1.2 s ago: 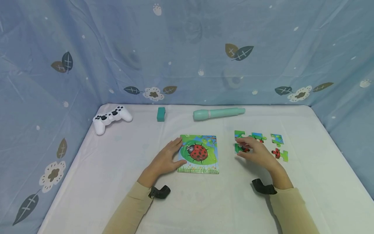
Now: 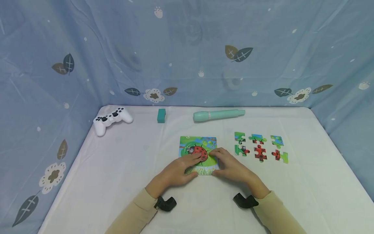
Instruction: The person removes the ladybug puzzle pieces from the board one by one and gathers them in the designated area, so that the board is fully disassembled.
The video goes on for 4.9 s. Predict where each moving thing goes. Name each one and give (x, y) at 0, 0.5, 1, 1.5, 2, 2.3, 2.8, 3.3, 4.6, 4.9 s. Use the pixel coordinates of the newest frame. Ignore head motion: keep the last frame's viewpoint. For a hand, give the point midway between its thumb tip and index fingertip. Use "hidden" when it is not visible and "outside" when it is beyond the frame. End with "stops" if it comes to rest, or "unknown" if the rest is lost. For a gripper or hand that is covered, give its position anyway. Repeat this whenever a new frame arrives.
light green corner puzzle piece: (211, 168) (211, 167) (211, 167) (214, 162) (226, 157) (243, 158) (274, 165) (282, 170) hidden (282, 172)
right hand: (211, 164) (211, 166) (211, 165) (215, 161) (228, 157) (246, 159) (277, 164) (286, 170) (260, 161) (233, 160)

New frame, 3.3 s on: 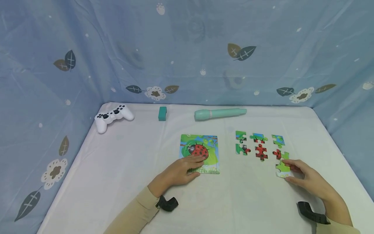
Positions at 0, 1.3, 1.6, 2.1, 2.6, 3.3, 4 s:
right hand: (286, 170) (261, 160) (234, 159) (205, 161) (203, 165) stops

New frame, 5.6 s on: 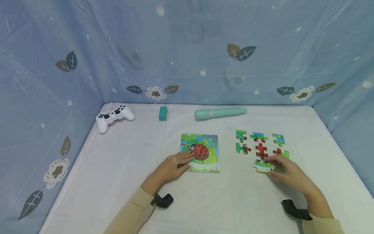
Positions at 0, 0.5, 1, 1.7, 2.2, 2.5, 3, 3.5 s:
left hand: (193, 163) (193, 163) (193, 163) (189, 161) (185, 160) stops
right hand: (268, 167) (269, 169) (265, 165) (223, 161) (194, 161) (189, 161) stops

